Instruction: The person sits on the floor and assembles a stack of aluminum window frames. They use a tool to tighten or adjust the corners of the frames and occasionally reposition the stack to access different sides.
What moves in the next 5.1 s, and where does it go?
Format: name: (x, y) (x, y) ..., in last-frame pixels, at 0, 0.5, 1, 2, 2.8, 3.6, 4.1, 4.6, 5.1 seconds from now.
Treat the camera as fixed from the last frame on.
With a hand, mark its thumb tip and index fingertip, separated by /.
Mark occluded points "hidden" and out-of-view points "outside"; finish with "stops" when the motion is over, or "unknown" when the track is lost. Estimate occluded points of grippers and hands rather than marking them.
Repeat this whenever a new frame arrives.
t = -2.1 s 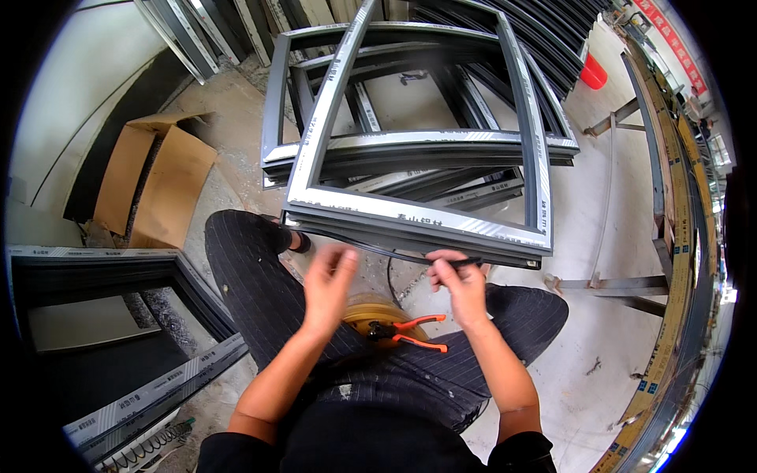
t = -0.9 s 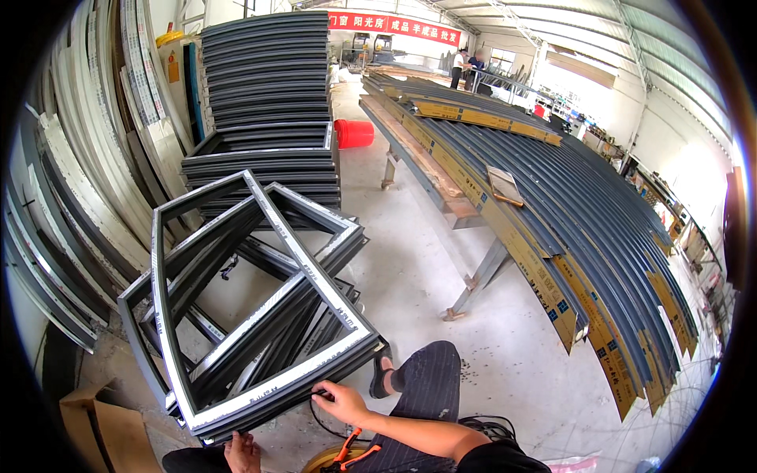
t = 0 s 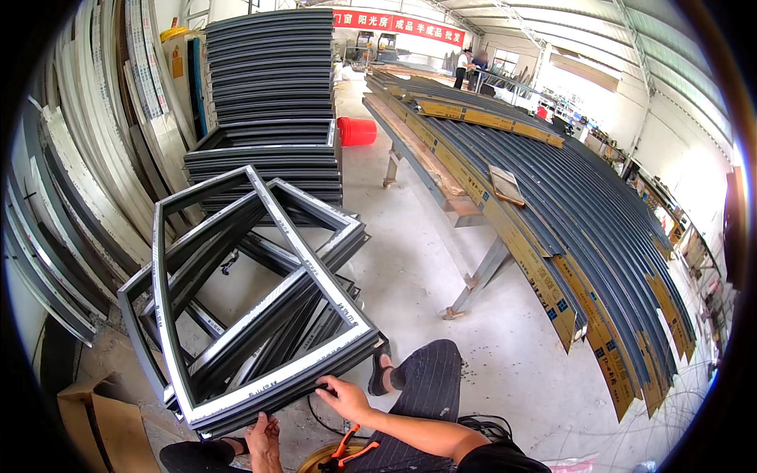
orange-handled cutting pliers: (343, 453) (343, 453) (343, 453) (343, 453) (343, 453) (353, 437) (360, 418) (368, 400) (363, 391)
black rubber seal strip: (310, 397) (312, 397) (311, 396) (316, 419) (328, 424) (334, 427) (343, 428) (337, 385) (337, 383)
left hand: (261, 413)/(266, 418) (272, 407)/(279, 412) (286, 400)/(292, 406) (307, 406)/(304, 405) (310, 401)/(308, 397) (319, 396)/(319, 386) stops
right hand: (319, 391)/(321, 382) (320, 391)/(323, 382) (319, 391)/(322, 382) (343, 379)/(345, 378) (339, 373)/(337, 383) (352, 460)/(338, 450) (369, 426)/(362, 416) (361, 407)/(360, 401) (361, 401)/(360, 396)

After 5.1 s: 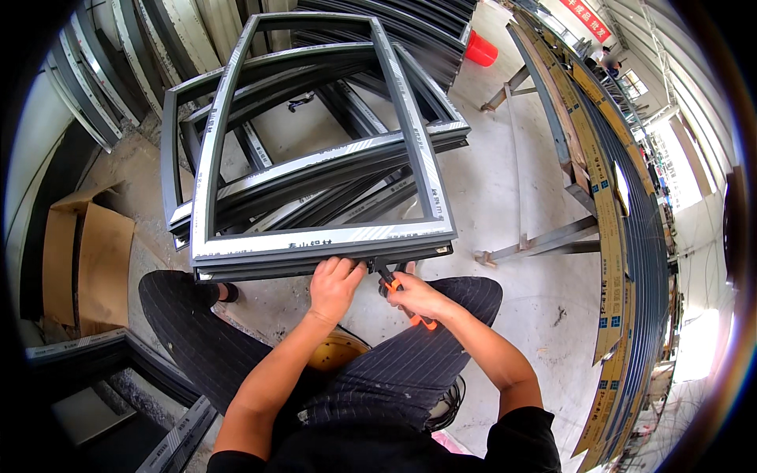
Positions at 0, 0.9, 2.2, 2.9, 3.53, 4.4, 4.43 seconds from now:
orange-handled cutting pliers: (397, 290) (416, 391) stops
black rubber seal strip: (367, 267) (351, 327) stops
left hand: (357, 274)/(363, 266) (356, 274)/(361, 265) (354, 283)/(353, 265) (347, 288)/(355, 266) (346, 288)/(357, 266) (357, 281)/(348, 279) (358, 276)/(351, 278)
right hand: (389, 299)/(390, 293) (416, 401)/(420, 385) (373, 263)/(368, 272) stops

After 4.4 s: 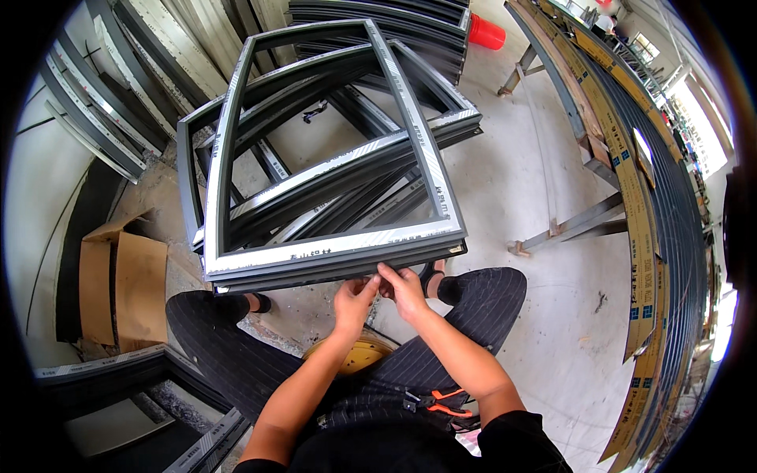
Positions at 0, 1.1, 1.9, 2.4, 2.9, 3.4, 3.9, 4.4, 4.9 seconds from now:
gray aluminum window frame with white tape: (326, 144) (328, 148) (309, 152) (308, 144) (299, 134) (240, 186) (202, 250) (188, 259) (195, 220)
left hand: (375, 280)/(370, 282) (289, 286)/(303, 293) (222, 289)/(230, 296) (274, 298)/(287, 299) (309, 292)/(330, 294) (195, 335)/(218, 319) (171, 390)/(187, 387) (193, 370)/(207, 385) (211, 358)/(228, 363)
right hand: (383, 264)/(382, 278) (389, 263)/(387, 277) (394, 258)/(390, 275) (384, 285)/(389, 279) (376, 275)/(387, 244) (217, 335)/(238, 320) (280, 219)/(307, 211) (253, 245)/(279, 238) (195, 273)/(202, 261)

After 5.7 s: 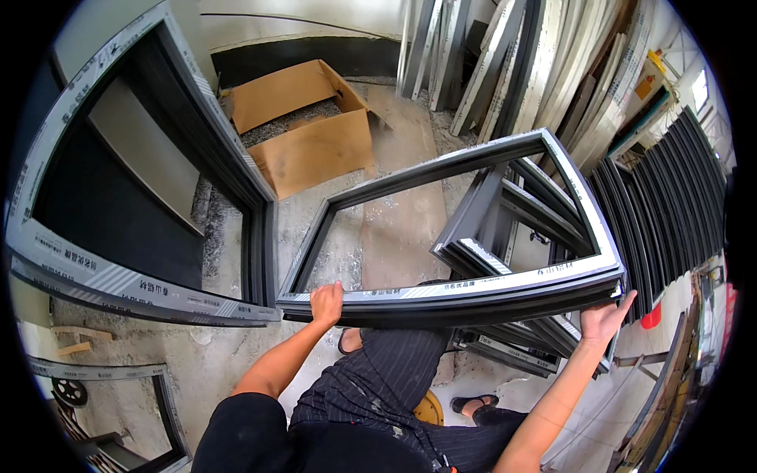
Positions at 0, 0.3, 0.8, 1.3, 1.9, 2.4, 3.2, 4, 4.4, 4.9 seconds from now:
gray aluminum window frame with white tape: (455, 231) (447, 236) (424, 232) (383, 215) (240, 166) (195, 164) (187, 188) stops
black rubber seal strip: (433, 366) (433, 366) (433, 366) (433, 366) (433, 366) (433, 366) (433, 366) (433, 366) (417, 366) (427, 357)
left hand: (337, 285)/(337, 297) (322, 290)/(324, 299) (346, 296)/(353, 314) (295, 274)/(328, 286) (175, 264)/(199, 242) (94, 414)/(65, 376) (197, 216)/(198, 201) (416, 329)/(410, 320) (434, 327)/(430, 320) (430, 334)/(424, 328)
right hand: (631, 289)/(609, 271) (623, 314)/(606, 296) (596, 382)/(574, 337) (499, 391)/(469, 324) (85, 341)/(186, 165) (85, 296)/(138, 158) (440, 386)/(439, 371) (437, 384)/(439, 385) (395, 378)/(399, 380) (407, 372)/(413, 373)

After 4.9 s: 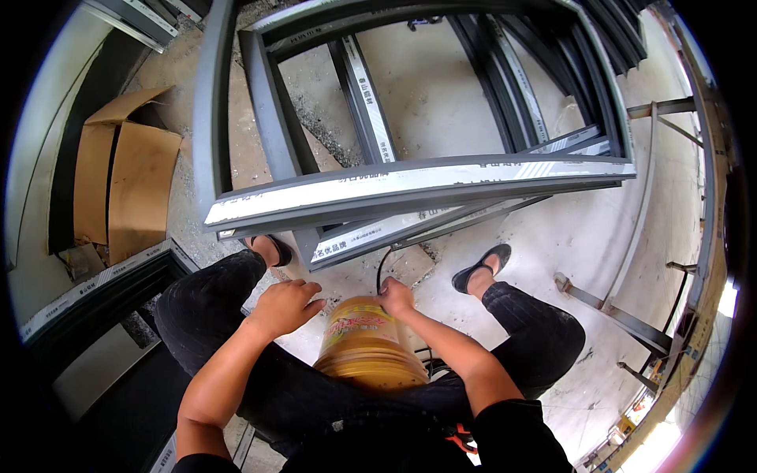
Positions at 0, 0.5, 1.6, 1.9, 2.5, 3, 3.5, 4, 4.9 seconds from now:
gray aluminum window frame with white tape: (414, 95) (414, 95) (414, 95) (414, 95) (414, 95) (414, 95) (414, 95) (414, 95) (449, 86)
orange-handled cutting pliers: (458, 438) (458, 438) (464, 433) (403, 420) (379, 408) (377, 418) (451, 409) (435, 449) (442, 432)
black rubber seal strip: (381, 270) (319, 330) (333, 280) (345, 309) (354, 420) (362, 428) (335, 412) (320, 336) (327, 236)
left hand: (323, 304)/(317, 292) (302, 313)/(325, 319) (320, 291)/(329, 299) (332, 329)/(331, 327) (333, 427)/(330, 422) (337, 432)/(333, 429) (320, 419)/(317, 410) (297, 351)/(292, 340) (289, 243)/(280, 243)
right hand: (376, 297)/(383, 291) (344, 370)/(349, 355) (472, 446)/(457, 415) (395, 436)/(386, 399) (365, 434)/(375, 399) (363, 441)/(374, 415) (436, 423)/(447, 410) (430, 457)/(439, 438) (506, 188)/(510, 188)

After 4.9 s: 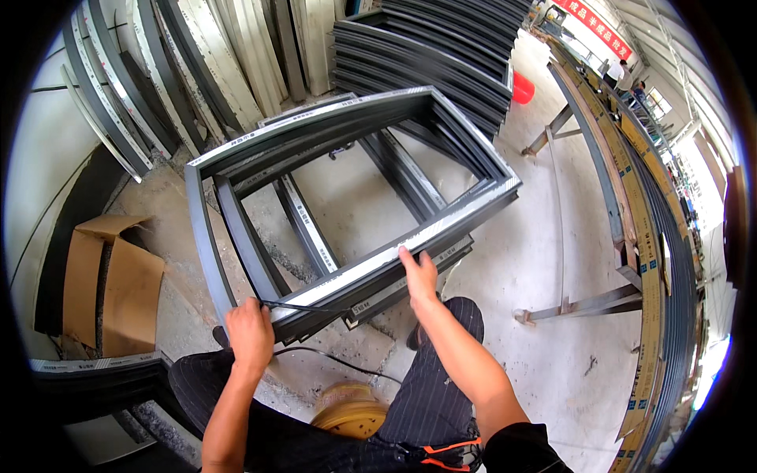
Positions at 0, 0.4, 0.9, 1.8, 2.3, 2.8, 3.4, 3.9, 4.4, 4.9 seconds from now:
gray aluminum window frame with white tape: (343, 195) (336, 206) (327, 209) stops
black rubber seal strip: (290, 306) (315, 312) (287, 371) (284, 372) (288, 373) (291, 376) (291, 375) (290, 376) (294, 370) (294, 353)
left hand: (265, 310)/(259, 310) (301, 322)/(291, 320) (272, 384)/(290, 383) (265, 341)/(255, 342) (269, 344)/(265, 353) (272, 352)/(274, 360) (253, 327)/(261, 336) (243, 309)/(253, 317) (239, 298)/(251, 307) (266, 343)/(273, 349)
right hand: (403, 247)/(414, 250) (419, 240)/(430, 238) (314, 427)/(301, 404) (310, 392)/(312, 384) (318, 395)/(321, 392) (318, 393)/(321, 390) (319, 389)/(321, 383) (317, 391)/(319, 384) (320, 376)/(318, 368) (309, 355)/(303, 349)

